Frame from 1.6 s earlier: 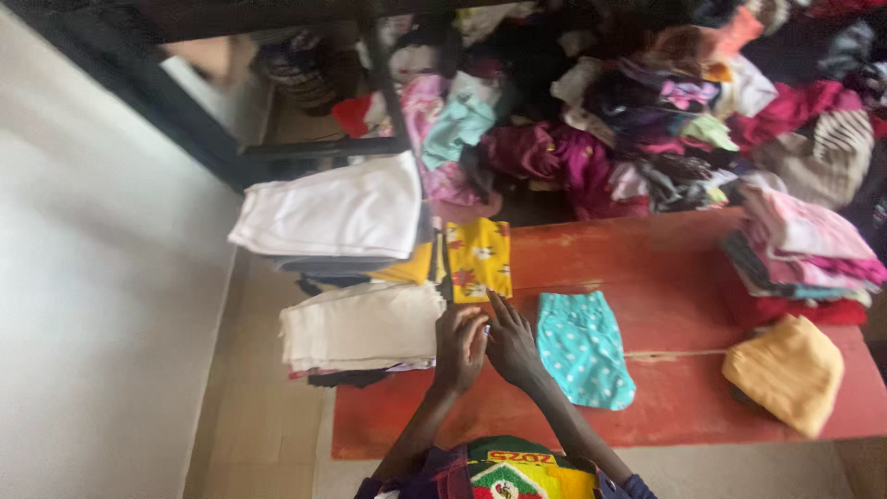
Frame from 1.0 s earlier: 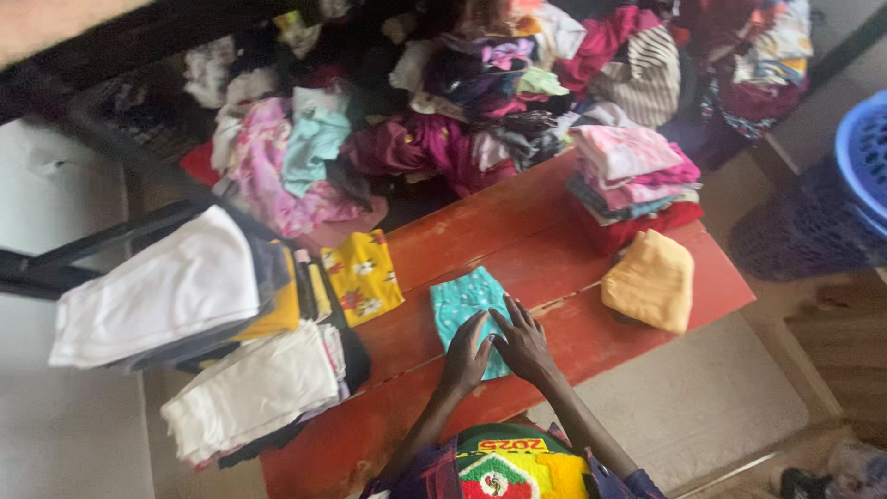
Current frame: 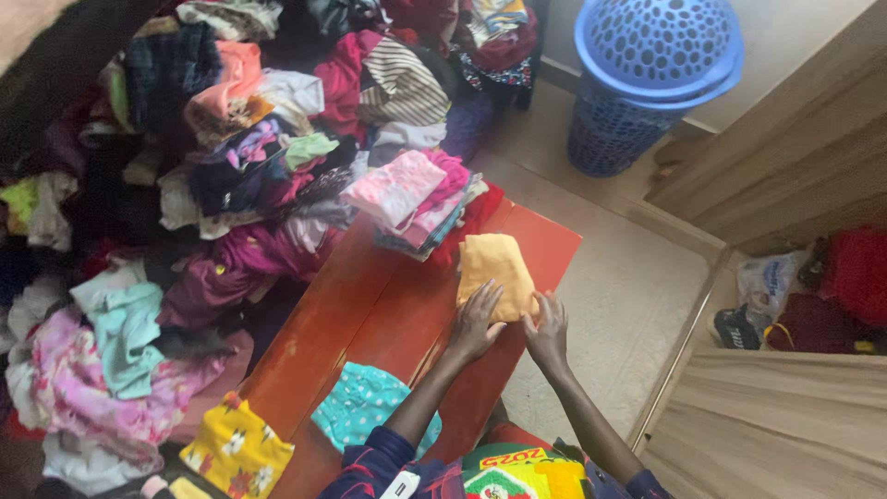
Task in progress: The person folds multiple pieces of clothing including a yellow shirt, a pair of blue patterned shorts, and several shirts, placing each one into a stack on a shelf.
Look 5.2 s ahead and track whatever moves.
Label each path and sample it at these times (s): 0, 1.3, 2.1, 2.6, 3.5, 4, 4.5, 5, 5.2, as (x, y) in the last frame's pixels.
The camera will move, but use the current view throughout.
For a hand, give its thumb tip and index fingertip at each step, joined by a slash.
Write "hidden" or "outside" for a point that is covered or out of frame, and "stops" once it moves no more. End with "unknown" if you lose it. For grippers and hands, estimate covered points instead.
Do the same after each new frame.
pale orange-yellow leggings: (496, 274) (457, 274) (349, 436) (341, 453) (381, 407) (344, 449) (333, 465) (330, 465) (348, 439)
left hand: (503, 326)/(499, 286) (425, 275)/(433, 260) (236, 495)/(269, 450) outside/(259, 494) (355, 465)/(329, 473) outside (336, 436)/(316, 411) (385, 463)/(352, 415) (388, 448)/(383, 428)
right hand: (522, 311)/(535, 291) (506, 292)/(511, 275) (368, 397)/(356, 398) (388, 370)/(372, 355) (409, 374)/(411, 367) (390, 366)/(383, 355) (364, 402)/(358, 392) (357, 413)/(359, 402) (375, 394)/(375, 385)

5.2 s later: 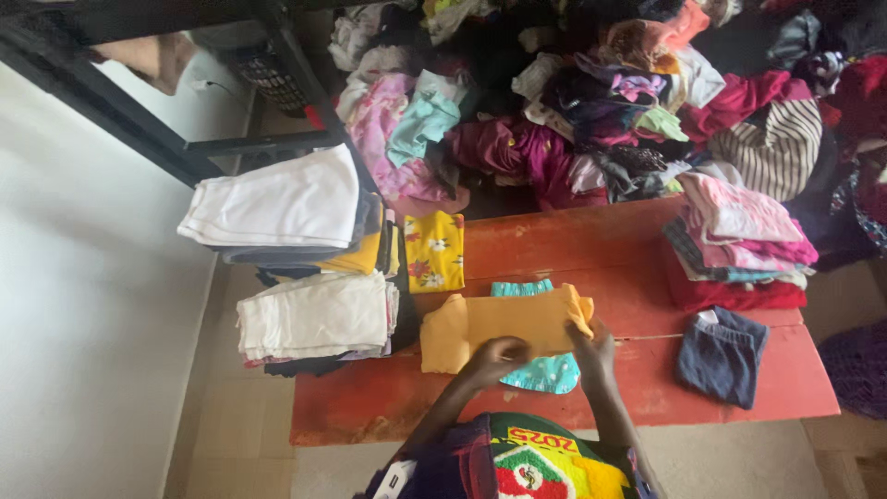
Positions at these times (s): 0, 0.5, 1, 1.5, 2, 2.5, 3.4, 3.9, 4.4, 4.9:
pale orange-yellow leggings: (504, 324) (514, 330) (526, 325) (516, 314) (505, 335) (510, 332) (566, 339) (558, 339) (555, 341) (570, 332)
left hand: (533, 361)/(533, 346) (454, 343)/(435, 349) (464, 340)/(463, 333) (387, 302)/(385, 294) (410, 314)/(409, 307) (432, 311)/(435, 294) (568, 331)/(559, 296) (521, 323)/(512, 298) (508, 333)/(488, 311) (553, 329)/(548, 325)
right hand: (569, 321)/(569, 316) (572, 328)/(571, 316) (589, 324)/(588, 311) (644, 326)/(648, 315) (607, 333)/(626, 320) (506, 353)/(509, 322) (599, 329)/(572, 320) (605, 349)/(611, 331) (596, 348)/(608, 331) (558, 360)/(555, 339)

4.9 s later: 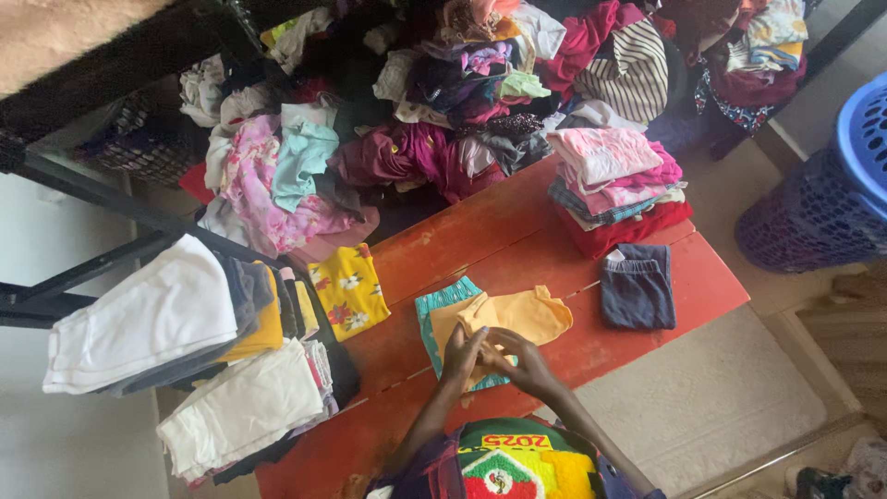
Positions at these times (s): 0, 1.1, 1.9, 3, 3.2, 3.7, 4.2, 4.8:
left hand: (485, 328)/(481, 324) (483, 331)/(490, 326) (514, 334)/(513, 323) (476, 349)/(466, 321) (476, 349)/(465, 320) (463, 336)/(454, 313) (455, 317)/(454, 299) (476, 319)/(474, 298)
right hand: (496, 358)/(489, 337) (533, 293)/(533, 287) (546, 302)/(537, 297) (542, 317)/(552, 295) (537, 317)/(542, 293) (517, 331)/(524, 298) stops

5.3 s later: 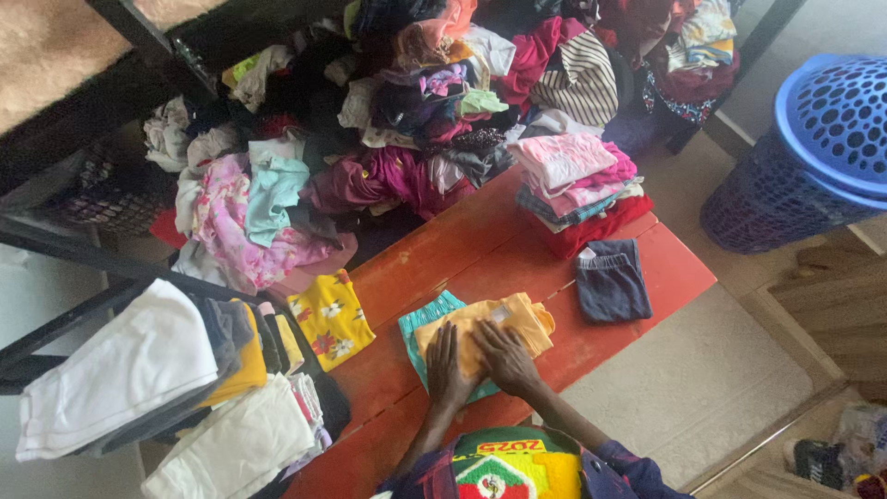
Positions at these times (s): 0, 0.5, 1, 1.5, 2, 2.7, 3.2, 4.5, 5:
pale orange-yellow leggings: (484, 334) (483, 336) (482, 336) (484, 336) (477, 342) (478, 344) (474, 338) (443, 355) (382, 391)
left hand: (479, 366)/(452, 327) (459, 358)/(446, 330) (466, 354)/(459, 326) (476, 353)/(458, 323) (464, 359)/(440, 325) (442, 360)/(423, 351) (443, 348)/(445, 333) (398, 386)/(402, 368) (323, 440)/(323, 414)
right hand: (475, 356)/(470, 327) (482, 351)/(481, 321) (482, 351)/(480, 321) (479, 353)/(482, 321) (479, 355)/(483, 320) (475, 393)/(469, 399) (513, 357)/(502, 357) (494, 326)/(484, 324) (445, 357)/(436, 353)

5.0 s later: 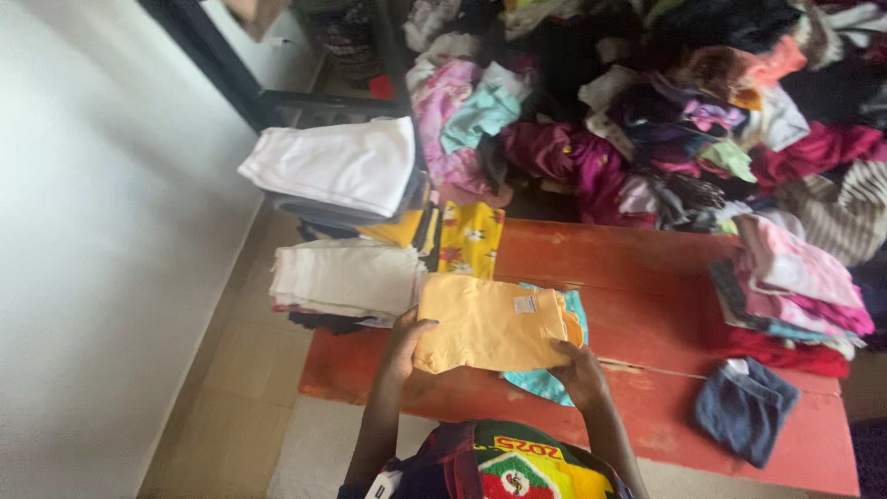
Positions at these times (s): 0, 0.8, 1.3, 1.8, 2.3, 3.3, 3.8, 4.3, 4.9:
pale orange-yellow leggings: (493, 326) (352, 271) (350, 273) (336, 270) (339, 276) (332, 270) stops
left hand: (433, 324)/(441, 306) (294, 277)/(296, 262) (300, 278)/(297, 268) (286, 258)/(275, 245) (326, 266)/(313, 242) (326, 263)/(316, 244) (340, 262)/(337, 248) (480, 310)/(480, 302) (508, 338)/(502, 327)
right hand: (558, 343)/(549, 334) (410, 288)/(412, 289) (395, 288)/(403, 281) (392, 281)/(391, 246) (370, 284)/(376, 252) (429, 296)/(438, 270) (458, 316)/(469, 291) (498, 337)/(513, 312) (565, 362)/(589, 352)

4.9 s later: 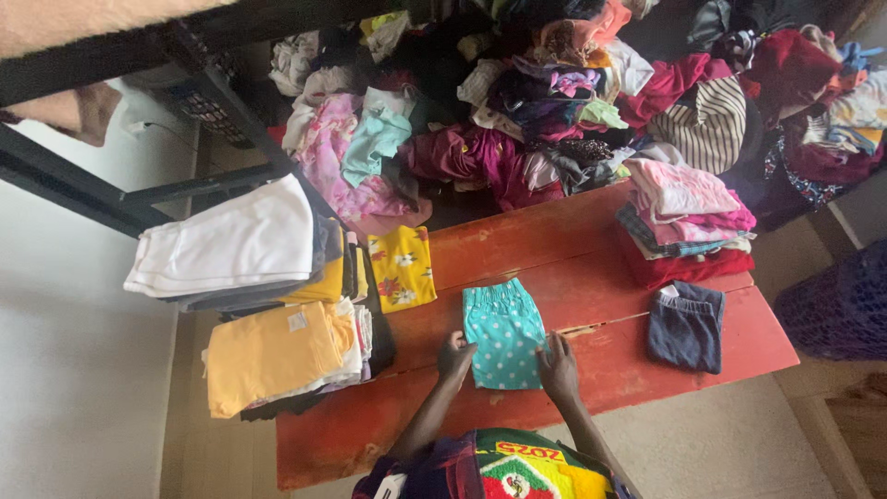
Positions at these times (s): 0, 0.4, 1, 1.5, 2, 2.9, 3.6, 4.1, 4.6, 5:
dark blue denim leggings: (685, 327) (685, 327) (685, 327) (685, 320) (660, 323) (494, 332) (488, 338) (482, 336) (465, 336) (458, 342)
left hand: (478, 343)/(470, 334) (482, 347)/(478, 345) (490, 332)/(459, 302) (538, 335)/(525, 301) (554, 347)/(549, 323) (479, 336)/(470, 324) (520, 365)/(495, 325) (483, 342)/(478, 325) (432, 335)/(426, 323) (414, 342)/(411, 330)
right hand: (536, 344)/(553, 326) (541, 355)/(549, 332) (638, 338)/(648, 331) (707, 326)/(745, 328) (672, 320)/(670, 326) (521, 366)/(517, 362) (524, 346)/(524, 333) (517, 351)/(512, 333) (489, 347)/(481, 335) (463, 345)/(466, 334)

